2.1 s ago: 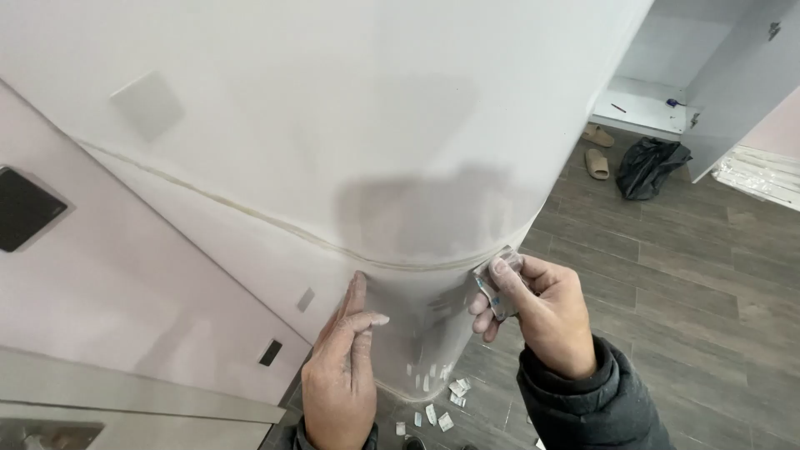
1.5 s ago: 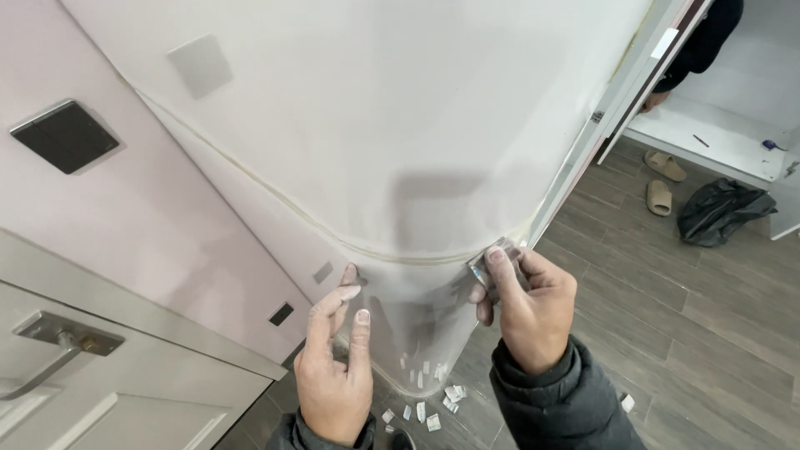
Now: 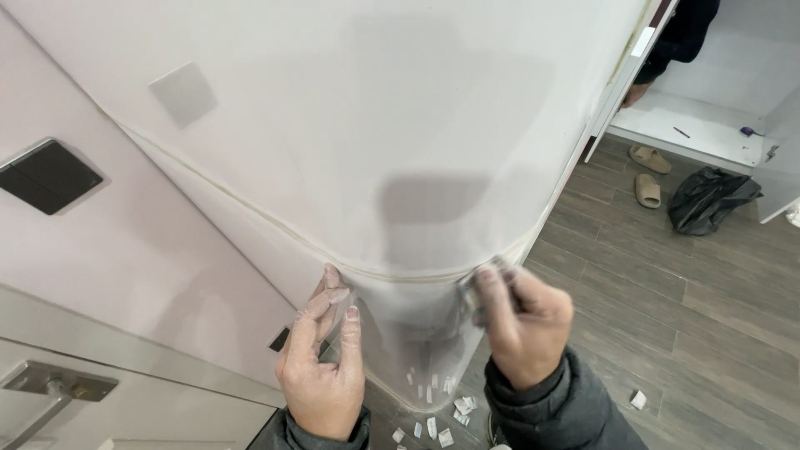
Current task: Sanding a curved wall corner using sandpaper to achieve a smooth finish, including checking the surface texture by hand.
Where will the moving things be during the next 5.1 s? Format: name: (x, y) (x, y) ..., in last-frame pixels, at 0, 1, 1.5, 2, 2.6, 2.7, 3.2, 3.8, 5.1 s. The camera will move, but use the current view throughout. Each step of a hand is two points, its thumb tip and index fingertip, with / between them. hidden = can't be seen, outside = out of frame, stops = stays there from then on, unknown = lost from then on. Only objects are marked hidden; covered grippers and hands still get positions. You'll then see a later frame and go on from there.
folded piece of sandpaper: (481, 289) (466, 299) (477, 291) (496, 280) (496, 272) (524, 258) (485, 278) (508, 262) (516, 257)
left hand: (348, 313)/(344, 296) (340, 308)/(344, 298) (339, 303)/(345, 295) (366, 311)/(345, 289) (436, 305)/(351, 279) (446, 308)/(352, 284) (450, 295)/(371, 300) (430, 293)/(374, 311) (428, 297)/(378, 315)
right hand: (486, 274)/(470, 292) (461, 285)/(463, 316) (477, 280)/(470, 303) (496, 267)/(489, 293) (496, 260)/(501, 294) (516, 241)/(513, 283) (476, 264)/(482, 305) (507, 252)/(495, 270) (518, 244)/(509, 265)

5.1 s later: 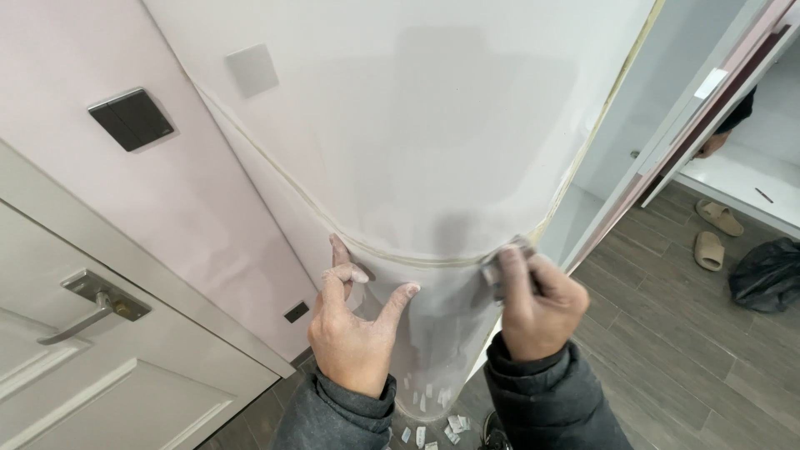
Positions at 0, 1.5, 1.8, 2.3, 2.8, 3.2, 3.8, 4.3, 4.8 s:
folded piece of sandpaper: (504, 266) (461, 268) (462, 265) (463, 267) (455, 265) (459, 270) (501, 339) (492, 356) (476, 365)
left hand: (414, 286)/(362, 291) (412, 281)/(366, 288) (414, 282)/(366, 286) (415, 281)/(364, 286) (412, 281)/(363, 284) (410, 283)/(363, 286) (498, 383)/(461, 304) (486, 380)/(481, 343) (459, 368)/(453, 344)
right hand: (508, 254)/(496, 273) (446, 270)/(467, 304) (450, 264)/(483, 309) (449, 267)/(476, 297) (444, 263)/(480, 309) (444, 273)/(483, 312) (512, 308)/(518, 308) (513, 353)/(503, 332) (496, 347)/(484, 329)

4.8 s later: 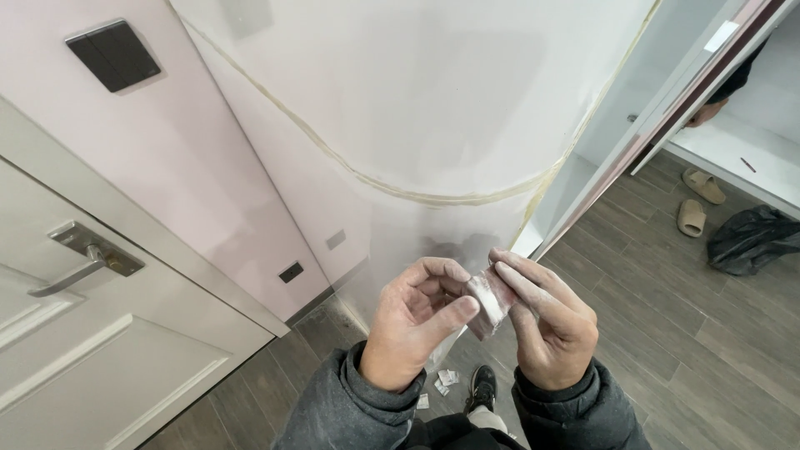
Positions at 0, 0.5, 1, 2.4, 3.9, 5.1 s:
folded piece of sandpaper: (489, 301) (479, 291) (479, 288) (479, 227) (519, 217) (453, 210)
left hand: (474, 303)/(465, 282) (481, 296)/(477, 265) (479, 282)/(480, 271) (391, 230)/(365, 198) (473, 271)/(448, 217) (415, 259)/(369, 213)
right hand: (508, 285)/(497, 268) (501, 315)/(489, 278) (502, 284)/(486, 281) (480, 213)/(468, 231) (523, 208)/(509, 218) (431, 211)/(455, 209)

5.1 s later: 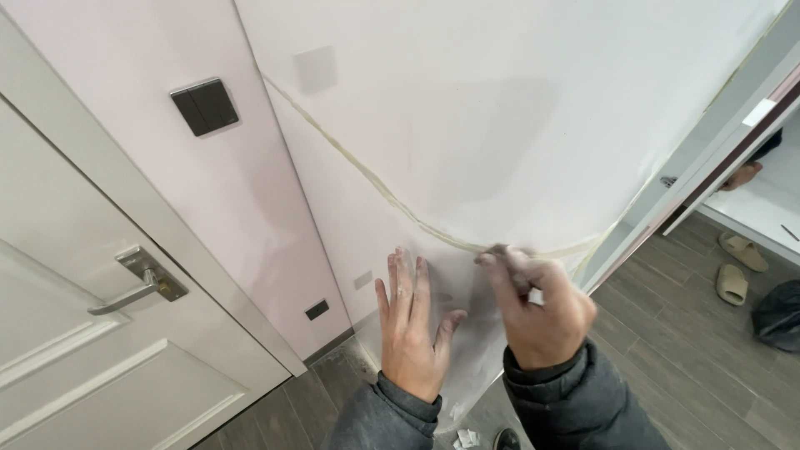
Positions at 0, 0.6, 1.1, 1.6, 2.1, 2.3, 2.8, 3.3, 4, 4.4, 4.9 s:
folded piece of sandpaper: (508, 265) (502, 279) (515, 272) (523, 268) (490, 275) (501, 273) (475, 266) (470, 266) (475, 260) (480, 264) (442, 252)
left hand: (463, 309)/(422, 261) (465, 307)/(423, 259) (466, 306)/(419, 260) (413, 305)/(422, 258) (400, 314)/(424, 260) (398, 316)/(425, 261) (408, 306)/(424, 260) (412, 308)/(421, 258) (402, 318)/(426, 260) (406, 314)/(426, 263) (411, 318)/(428, 263)
right hand: (485, 264)/(510, 264) (483, 262)/(492, 283) (501, 263)/(510, 270) (524, 256)/(532, 273) (471, 268)/(481, 278) (480, 263)/(493, 279) (463, 260)/(472, 273) (455, 263)/(460, 269) (464, 253)/(470, 267) (466, 252)/(473, 266) (439, 251)/(441, 270)

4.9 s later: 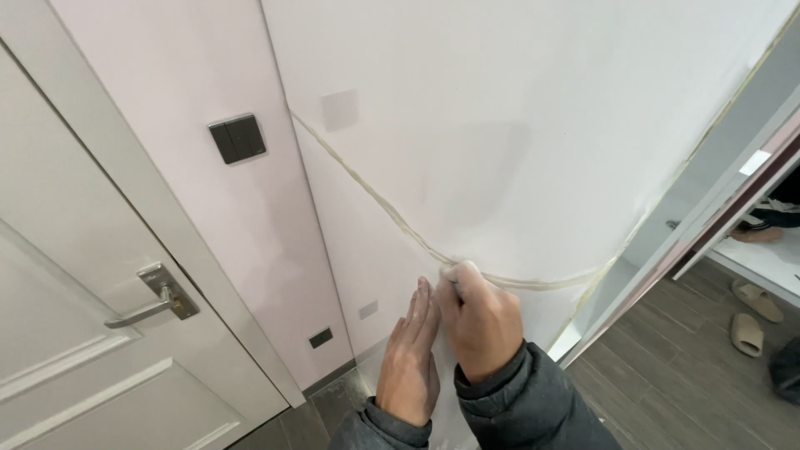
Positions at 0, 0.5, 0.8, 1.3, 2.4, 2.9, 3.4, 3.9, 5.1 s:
folded piece of sandpaper: (451, 278) (456, 275) (482, 286) (504, 289) (524, 293) (489, 286) (509, 294) (512, 294) (570, 338)
left hand: (421, 343)/(437, 289) (426, 340)/(437, 288) (416, 347)/(435, 292) (420, 346)/(435, 291) (425, 345)/(435, 291) (413, 350)/(434, 292) (419, 351)/(436, 294) (413, 354)/(434, 292) (553, 351)/(535, 310)
right hand: (448, 277)/(450, 295) (449, 271)/(463, 296) (472, 284)/(477, 284) (489, 289)/(498, 290) (523, 297)/(527, 297) (491, 290)/(491, 288) (506, 294)/(510, 299) (508, 297)/(515, 299) (570, 341)/(588, 336)

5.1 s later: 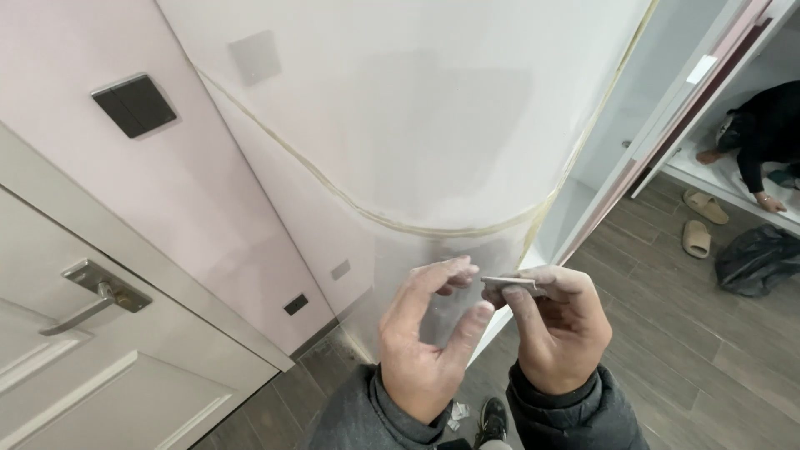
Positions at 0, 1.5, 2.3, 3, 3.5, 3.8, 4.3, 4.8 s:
folded piece of sandpaper: (510, 285) (464, 327) (483, 304) (488, 252) (493, 245) (472, 250) (472, 250) (496, 241)
left hand: (485, 305)/(467, 263) (471, 325)/(456, 320) (477, 297)/(476, 292) (404, 284)/(404, 275) (395, 285)/(384, 261) (404, 283)/(378, 244) (405, 289)/(380, 246) (408, 296)/(382, 248)
right hand: (510, 287)/(527, 281) (480, 338)/(481, 325) (489, 299)/(484, 295) (492, 242)/(506, 241) (509, 236)/(509, 246) (476, 250)/(483, 252) (473, 243)/(479, 255) (506, 227)/(512, 242)

